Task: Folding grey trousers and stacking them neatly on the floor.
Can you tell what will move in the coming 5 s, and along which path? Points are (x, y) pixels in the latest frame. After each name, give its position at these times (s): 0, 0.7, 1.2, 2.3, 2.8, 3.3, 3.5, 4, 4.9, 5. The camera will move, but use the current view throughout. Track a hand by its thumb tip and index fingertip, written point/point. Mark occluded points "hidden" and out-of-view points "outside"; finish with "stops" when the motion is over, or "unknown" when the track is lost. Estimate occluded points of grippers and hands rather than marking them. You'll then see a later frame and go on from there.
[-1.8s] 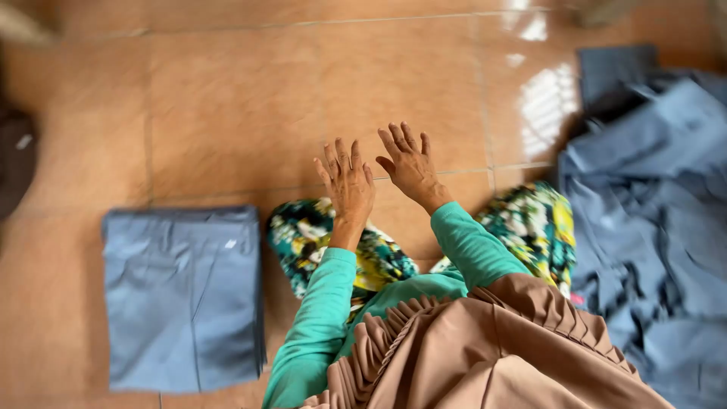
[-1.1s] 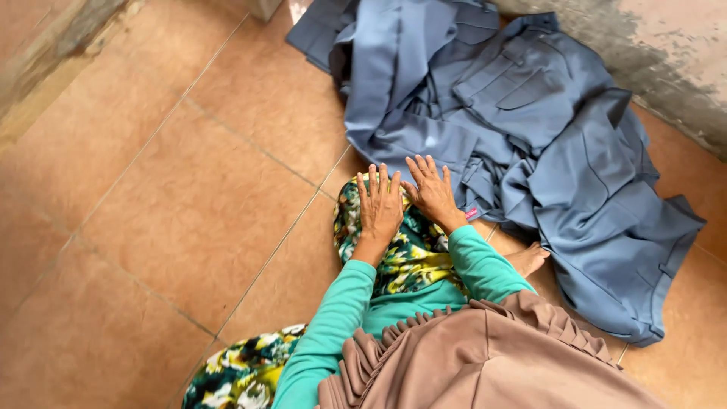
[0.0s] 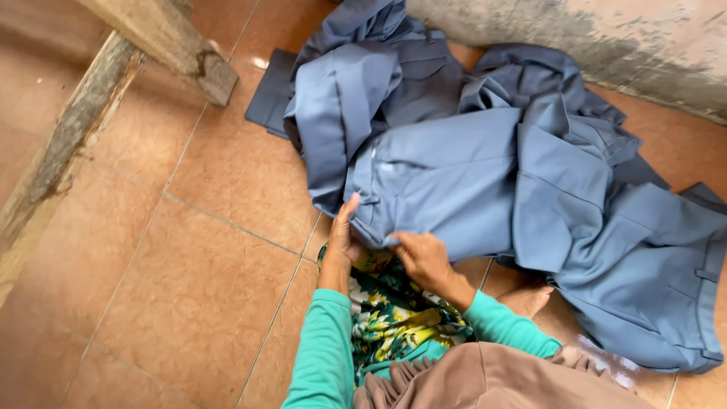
grey trousers: (454, 182) (405, 250) (397, 270) (379, 276) (376, 277) (378, 273) (353, 267) (325, 283) (230, 328) (246, 326)
left hand: (357, 193)/(355, 190) (317, 308)/(297, 295) (330, 263)/(317, 241) (311, 263)/(302, 258) (295, 254)/(284, 252) (247, 284)/(228, 279) (201, 307)/(180, 307) (181, 350)/(147, 337) outside outside
right hand: (392, 246)/(389, 241) (329, 248)/(321, 226) (344, 241)/(335, 237) (313, 235)/(312, 233) (307, 236)/(304, 224) (400, 227)/(400, 221) (368, 234)/(376, 228) (352, 219)/(360, 210) (295, 272)/(301, 273) (304, 297)/(306, 295)

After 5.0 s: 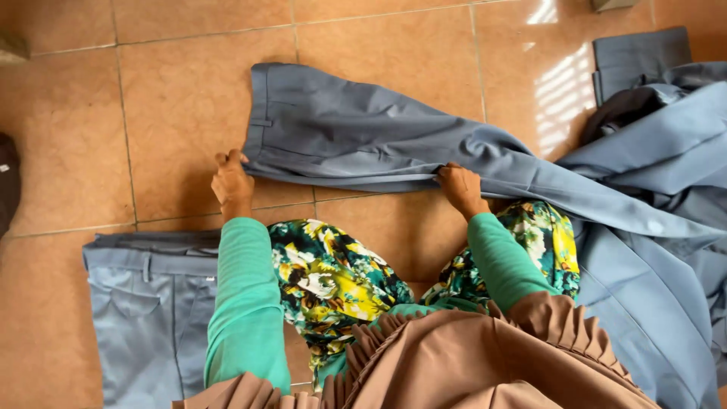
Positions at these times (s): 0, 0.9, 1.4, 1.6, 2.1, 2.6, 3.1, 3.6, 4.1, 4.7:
grey trousers: (415, 142) (341, 150) (355, 143) (342, 95) (329, 163) (324, 157) (326, 154) (326, 154) (406, 143) (354, 147)
left hand: (237, 178)/(243, 165) (316, 174)/(325, 160) (225, 135)/(237, 114) (181, 134)/(186, 98) (229, 209)/(238, 193) (335, 209)/(338, 197) (331, 205)/(335, 189) (340, 209)/(341, 190) (478, 202)/(485, 185) (370, 171)/(358, 161)
right hand: (439, 178)/(441, 179) (381, 180)/(383, 181) (479, 122)/(478, 125) (503, 60)/(498, 45) (455, 221)/(453, 214) (459, 183)/(476, 182) (473, 176)/(489, 172) (471, 164)/(480, 158) (665, 113)/(694, 99) (474, 152)/(480, 141)

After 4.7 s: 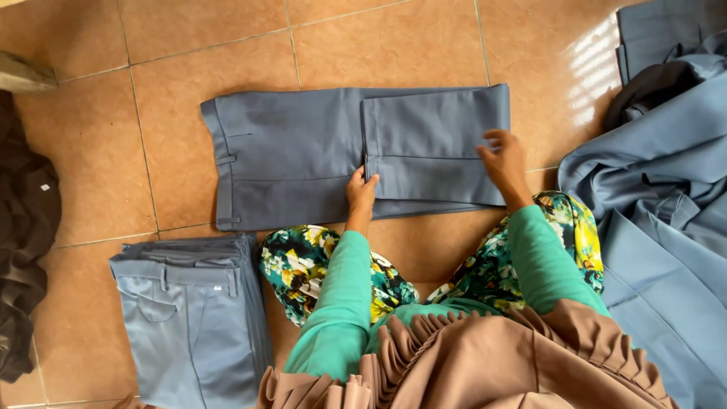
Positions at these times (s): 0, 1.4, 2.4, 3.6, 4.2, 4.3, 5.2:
grey trousers: (361, 151) (407, 149) (403, 165) (410, 181) (270, 211) (198, 241) (188, 316)
left hand: (378, 174)/(366, 165) (355, 190)/(347, 191) (382, 206)/(366, 207) (386, 225)/(371, 223) (229, 245)/(240, 236) (159, 295)/(171, 277) (235, 365)/(224, 374)
right hand: (479, 148)/(485, 136) (402, 190)/(401, 172) (435, 233)/(440, 186) (483, 180)/(478, 203) (323, 147)/(318, 139) (248, 166)/(243, 156) (229, 269)/(231, 242)

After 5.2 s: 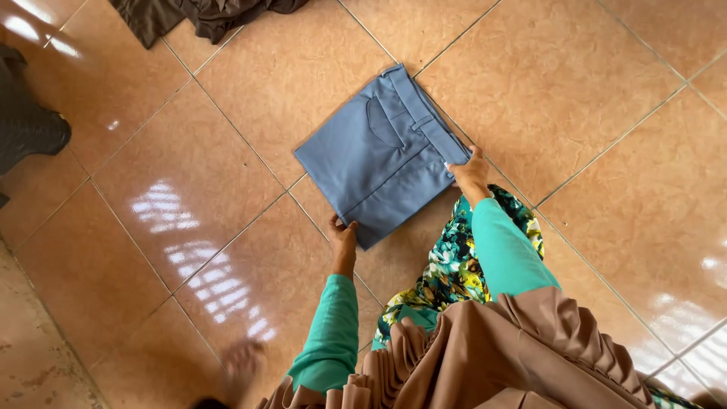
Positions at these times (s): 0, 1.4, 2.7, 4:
grey trousers: (383, 156) (428, 167) stops
left hand: (355, 221)/(336, 214) (526, 193)/(527, 160) (692, 401)/(705, 390) outside
right hand: (450, 166)/(472, 148) (573, 209)/(602, 191) outside outside

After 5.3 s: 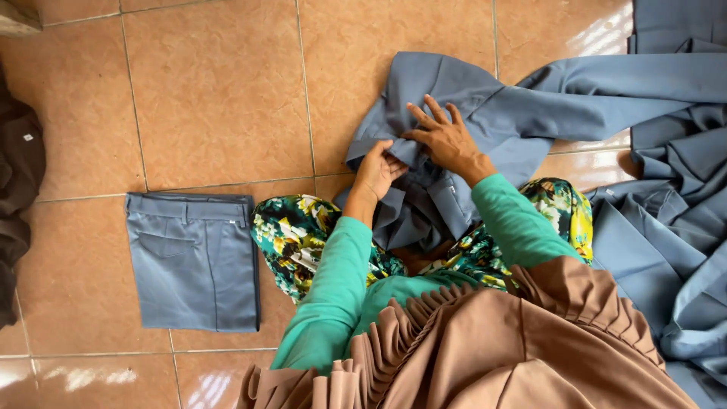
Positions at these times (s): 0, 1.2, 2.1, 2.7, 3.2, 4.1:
grey trousers: (477, 131) (455, 145) (465, 179) (408, 190) (507, 132) (388, 135)
left hand: (392, 137)/(399, 143) (392, 155)/(375, 149) (410, 267)/(410, 251) (387, 308)/(390, 293) (389, 148)/(393, 129) (233, 185)/(236, 163)
right hand: (428, 151)/(409, 135) (410, 143)/(406, 119) (543, 166)/(529, 162) (389, 170)/(376, 174) (632, 78)/(620, 67) (406, 191)/(397, 177)

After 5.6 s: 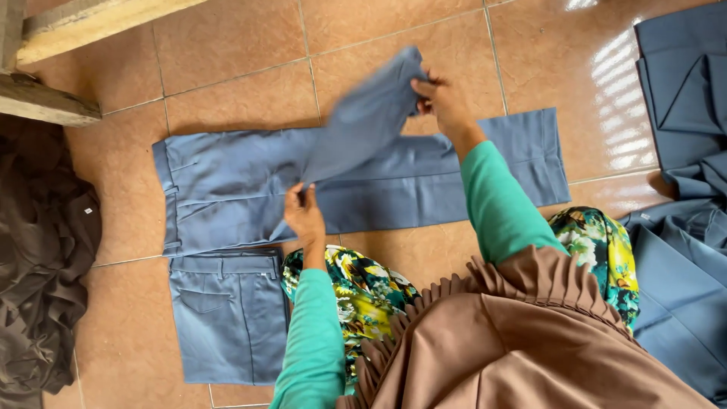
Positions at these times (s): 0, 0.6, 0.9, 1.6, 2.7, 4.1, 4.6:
grey trousers: (352, 176) (356, 170) (359, 168) (358, 173) (368, 175) (369, 171) (383, 172)
left hand: (312, 188)/(305, 186) (370, 223)/(370, 208) (372, 219)/(374, 207) (374, 223)/(373, 219) (377, 228)/(379, 203) (390, 205)/(381, 198) (402, 226)/(399, 204)
right hand: (416, 85)/(414, 81) (535, 151)/(546, 150) (477, 218)/(481, 184) (556, 167)/(562, 163) (573, 160)/(580, 163) (502, 182)/(519, 172) (523, 180)/(520, 165)

